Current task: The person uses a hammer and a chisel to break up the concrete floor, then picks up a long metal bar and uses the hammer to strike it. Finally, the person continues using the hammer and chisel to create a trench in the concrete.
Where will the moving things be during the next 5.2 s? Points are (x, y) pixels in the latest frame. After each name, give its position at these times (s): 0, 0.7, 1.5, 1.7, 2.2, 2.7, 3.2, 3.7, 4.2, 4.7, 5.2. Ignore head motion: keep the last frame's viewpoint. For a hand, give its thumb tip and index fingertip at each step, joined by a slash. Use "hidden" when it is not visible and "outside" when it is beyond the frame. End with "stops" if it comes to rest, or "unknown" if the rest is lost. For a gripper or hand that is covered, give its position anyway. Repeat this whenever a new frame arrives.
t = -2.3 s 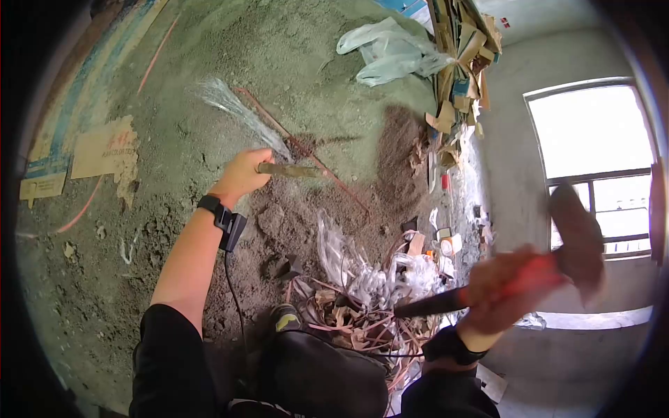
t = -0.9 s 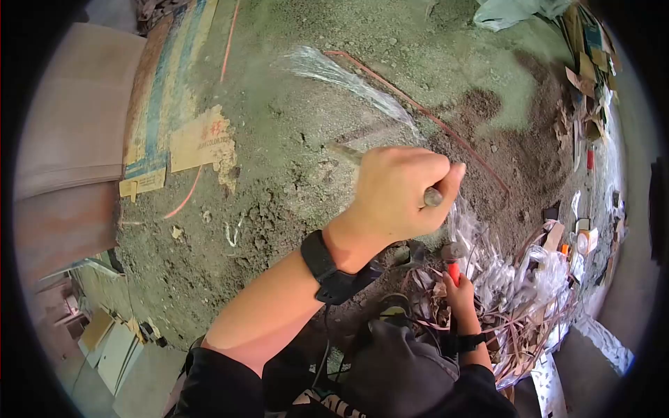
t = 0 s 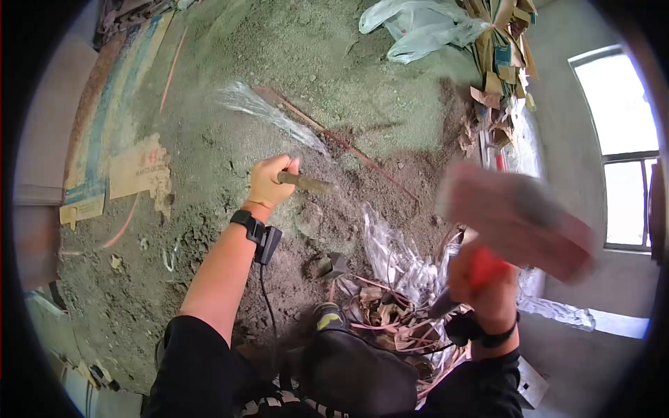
red-handled sledgehammer: (487, 261) (581, 307) (475, 271) (367, 273) (399, 285) (404, 291) (382, 278) (247, 162) (175, 153) (202, 206) (145, 149)
long steel chisel bar: (286, 178) (289, 178) (286, 178) (284, 176) (293, 175) (290, 235) (258, 226) (169, 282) (126, 334) (138, 339) (151, 334)
left hand: (297, 164)/(283, 173) (294, 167)/(286, 173) (292, 173)/(289, 173) (291, 171)/(288, 166) (367, 190)/(330, 195) (351, 294)/(339, 296) (300, 281)/(278, 291) (204, 351)/(169, 353) (163, 359)/(147, 359) (167, 358)/(146, 358) (166, 355)/(151, 359)
right hand: (509, 263)/(462, 259) (574, 307)/(597, 275) (422, 270)/(428, 271) (366, 286)/(365, 274) (393, 298)/(396, 297) (398, 295)/(398, 291) (376, 287)/(379, 285) (248, 215)/(255, 202) (201, 213)/(233, 218) (210, 212)/(230, 217) (163, 200)/(201, 216)

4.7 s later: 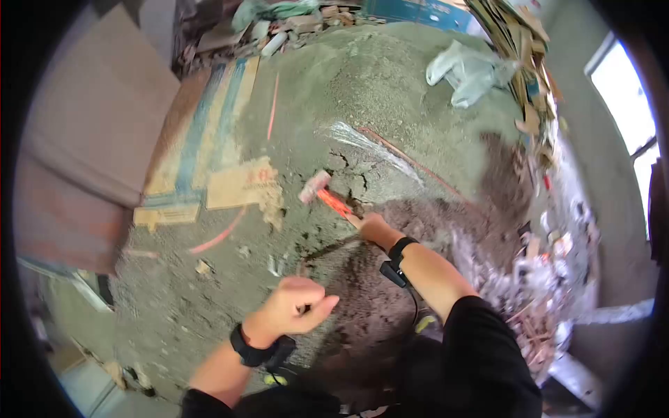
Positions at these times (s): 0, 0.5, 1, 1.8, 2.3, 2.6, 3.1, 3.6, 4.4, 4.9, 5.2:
red-handled sledgehammer: (338, 206) (361, 125) (367, 200) (363, 192) (412, 246) (426, 181) (358, 202) (440, 251) (435, 243) (427, 220) (280, 153)
long steel chisel bar: (301, 284) (312, 285) (306, 281) (299, 288) (288, 290) (301, 290) (299, 280) (251, 272) (192, 291) (190, 253) (51, 250)
left hand: (335, 301)/(302, 307) (326, 305)/(302, 313) (318, 285)/(298, 300) (313, 294)/(294, 307) (305, 290)/(289, 306) (324, 294)/(299, 305) (320, 279)/(299, 295) (267, 252)/(256, 275) (185, 265)/(195, 280) (202, 241)/(197, 253) (55, 231)/(55, 252)
right hand: (348, 209)/(360, 218) (376, 158)/(385, 182) (367, 228)/(377, 236) (368, 208)/(377, 220) (423, 279)/(427, 281) (435, 225)/(441, 231) (373, 216)/(388, 223) (456, 265)/(468, 274) (444, 254)/(448, 247) (431, 234)/(442, 234) (272, 169)/(288, 156)

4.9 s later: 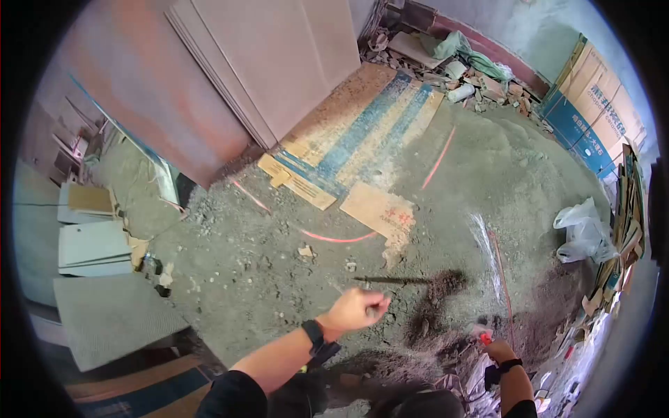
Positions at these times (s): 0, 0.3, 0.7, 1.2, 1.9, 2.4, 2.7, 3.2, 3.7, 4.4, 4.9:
red-handled sledgehammer: (486, 339) (468, 283) (288, 152) (223, 144) (213, 170) (199, 134) (221, 128) (238, 153) (232, 148) (228, 138) (219, 141)
long steel chisel bar: (368, 301) (260, 271) (206, 197) (193, 190) (244, 230) (262, 208) (255, 207) (247, 205) stops
left hand: (385, 301)/(374, 305) (289, 268)/(270, 278) (221, 179)/(217, 187) (195, 167)/(195, 174) (222, 208)/(230, 213) (257, 178)/(255, 182) (252, 183)/(247, 184) (244, 187)/(240, 192) (235, 190)/(238, 195) (241, 194)/(244, 198) (238, 199)/(244, 203)
right hand: (481, 350)/(486, 353) (461, 295)/(469, 285) (278, 166)/(289, 164) (227, 146)/(228, 141) (222, 173)/(221, 171) (204, 139)/(205, 141) (209, 132)/(214, 134) (240, 157)/(234, 160) (227, 150)/(236, 153) (229, 147)/(231, 142) (225, 152)/(226, 152)

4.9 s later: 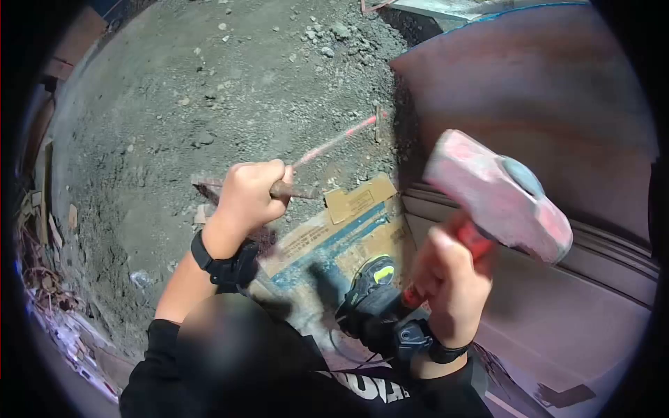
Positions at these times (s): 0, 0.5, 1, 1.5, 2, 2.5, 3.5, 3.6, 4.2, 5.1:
red-handled sledgehammer: (467, 240) (365, 246) (409, 250) (351, 251) (387, 245) (412, 254) (370, 223) (362, 222) (355, 210) (368, 192)
long steel chisel bar: (256, 188) (252, 189) (251, 190) (243, 190) (236, 193) (242, 191) (238, 209) (239, 201) (224, 177) (211, 176)
left hand: (292, 169)/(271, 184) (292, 181)/(278, 187) (282, 179)/(275, 183) (284, 177)/(269, 187) (273, 182)/(261, 191) (278, 178)/(262, 191) (282, 225)/(278, 215) (282, 208)/(277, 198) (263, 154)/(252, 162) (247, 145)/(236, 159)
right hand: (423, 239)/(425, 233) (352, 242)/(360, 239) (381, 247)/(382, 252) (330, 240)/(338, 248) (360, 247)/(365, 252) (377, 250)/(378, 258) (356, 216)/(366, 219) (348, 215)/(359, 216) (327, 220)/(342, 228) (345, 185)/(357, 189)

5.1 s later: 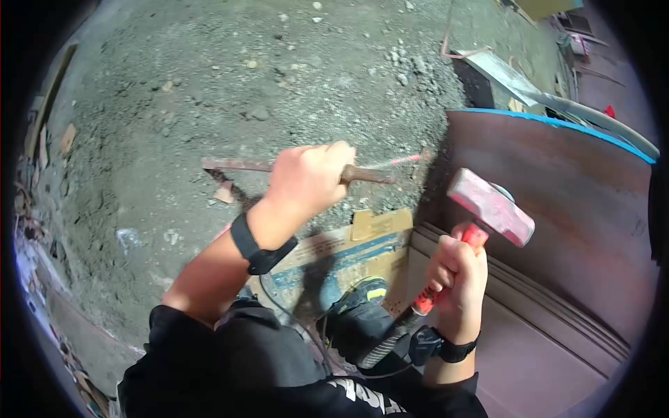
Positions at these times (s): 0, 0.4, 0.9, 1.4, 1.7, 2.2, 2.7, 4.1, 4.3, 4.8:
red-handled sledgehammer: (464, 249) (462, 248) (432, 235) (442, 245) (445, 235) (408, 240) (459, 241) (447, 220) (400, 216) (459, 215)
long steel chisel bar: (296, 170) (289, 164) (286, 168) (283, 168) (287, 166) (282, 167) (277, 159) (278, 159) (277, 162) (269, 151)
left hand: (351, 156)/(334, 165) (343, 153)/(326, 160) (340, 166)/(335, 161) (338, 171)/(335, 164) (339, 167)/(337, 161) (337, 169)/(334, 163) (336, 153)/(331, 151) (320, 155)/(315, 149) (320, 157)/(315, 153) (309, 143)/(305, 138)
right hand: (448, 237)/(454, 242) (436, 237)/(444, 246) (413, 235)/(428, 242) (432, 233)/(439, 237) (443, 206)/(447, 211) (397, 219)/(406, 222) (455, 218)/(460, 220) (434, 212)/(444, 216) (377, 216)/(385, 216) (448, 200)/(459, 203)

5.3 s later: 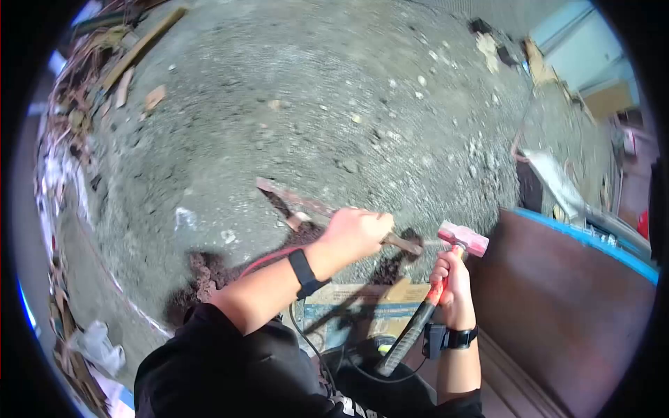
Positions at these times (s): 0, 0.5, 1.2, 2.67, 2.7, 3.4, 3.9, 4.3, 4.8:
red-handled sledgehammer: (446, 272) (375, 244) (368, 249) (344, 245) (346, 245) (316, 350) (282, 382) (262, 403) (279, 409)
long steel chisel bar: (337, 216) (208, 264) (198, 313) (129, 346) (135, 344) (161, 309) (176, 294) (177, 299) (164, 287)
left hand: (381, 235)/(380, 229) (231, 264)/(228, 279) (204, 329)/(200, 334) (127, 354)/(142, 352) (133, 350)/(148, 347) (173, 304)/(168, 318) (190, 288)/(188, 299) (193, 292)/(190, 305) (166, 270)/(167, 289)
right hand: (441, 252)/(447, 257) (373, 268)/(372, 269) (354, 277)/(354, 281) (334, 244)/(336, 252) (336, 244)/(336, 252) (294, 346)/(302, 339) (272, 383)/(280, 389) (249, 397)/(257, 400) (264, 402)/(279, 409)

